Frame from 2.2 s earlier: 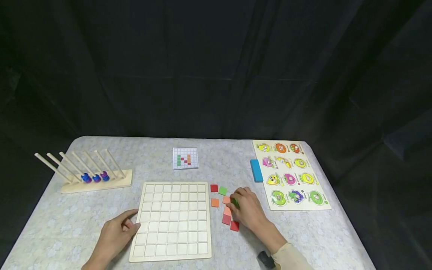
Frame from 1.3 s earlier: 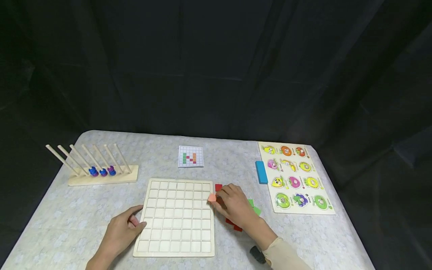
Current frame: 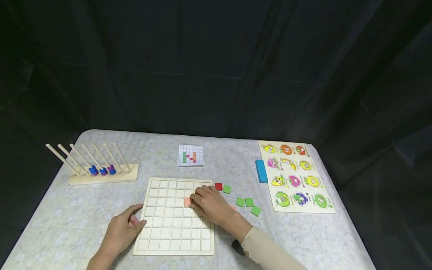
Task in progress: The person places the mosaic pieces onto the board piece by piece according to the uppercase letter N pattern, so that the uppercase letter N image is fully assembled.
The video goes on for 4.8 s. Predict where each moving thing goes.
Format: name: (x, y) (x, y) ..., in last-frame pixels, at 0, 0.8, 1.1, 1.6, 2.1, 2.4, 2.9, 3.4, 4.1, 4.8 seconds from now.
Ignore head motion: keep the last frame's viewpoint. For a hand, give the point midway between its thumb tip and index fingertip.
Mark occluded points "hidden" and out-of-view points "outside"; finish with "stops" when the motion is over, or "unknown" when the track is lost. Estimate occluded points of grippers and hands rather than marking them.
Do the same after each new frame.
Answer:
orange square tile: (234, 208) (234, 208) (234, 208) (234, 208) (232, 209) (231, 208) (229, 203) (197, 209) (187, 211) (187, 211)
right hand: (200, 200) (207, 199) (218, 198) (242, 197) (240, 206) (239, 207) (237, 202) (208, 208) (198, 209) (199, 210)

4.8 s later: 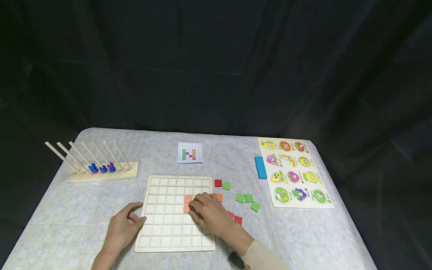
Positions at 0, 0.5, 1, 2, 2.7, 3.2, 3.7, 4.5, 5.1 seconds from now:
orange square tile: (219, 197) (219, 197) (220, 197) (220, 196) (220, 196) (218, 196) (194, 213) (186, 217) (187, 218)
right hand: (199, 207) (215, 200) (225, 192) (226, 194) (226, 194) (224, 195) (202, 212) (195, 216) (195, 215)

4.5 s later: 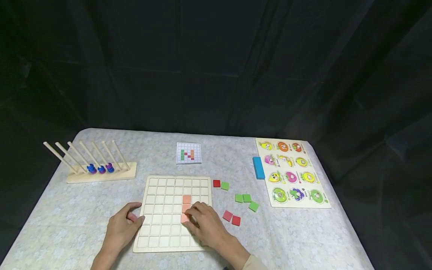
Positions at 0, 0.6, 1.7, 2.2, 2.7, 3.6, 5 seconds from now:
red square tile: (227, 215) (227, 215) (227, 215) (227, 215) (227, 215) (227, 215) (184, 229)
right hand: (194, 216) (193, 215) (195, 214) (209, 208) (230, 208) (231, 210) (191, 226)

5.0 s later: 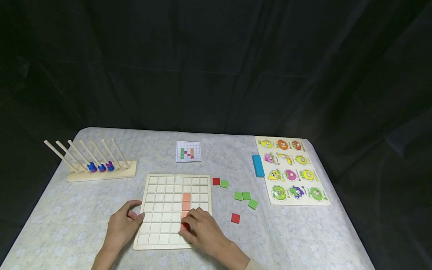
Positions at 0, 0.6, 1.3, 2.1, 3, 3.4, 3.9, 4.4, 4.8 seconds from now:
red square tile: (236, 218) (236, 218) (236, 218) (236, 216) (238, 214) (236, 214) (225, 214) (189, 216) (176, 215)
right hand: (190, 224) (191, 224) (203, 218) (236, 211) (240, 212) (240, 211) (229, 212) (196, 214) (183, 212)

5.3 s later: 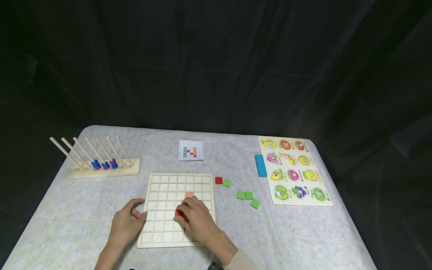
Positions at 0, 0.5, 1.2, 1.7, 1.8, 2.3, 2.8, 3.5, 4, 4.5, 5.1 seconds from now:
red square tile: (219, 181) (219, 181) (219, 181) (219, 181) (219, 181) (219, 180) (219, 180) (206, 185) (179, 196) (171, 204) (170, 205)
right hand: (186, 211) (185, 212) (198, 200) (223, 179) (225, 178) (225, 178) (225, 178) (214, 183) (188, 194) (180, 201) (179, 202)

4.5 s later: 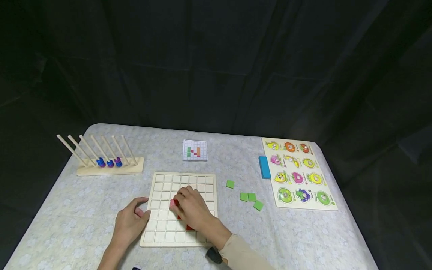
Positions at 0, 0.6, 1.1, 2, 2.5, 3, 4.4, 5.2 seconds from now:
green square tile: (230, 184) (230, 184) (230, 184) (230, 184) (230, 184) (229, 184) (212, 180) (165, 193)
right hand: (183, 201) (182, 202) (183, 202) (204, 188) (235, 181) (236, 182) (219, 179) (176, 192)

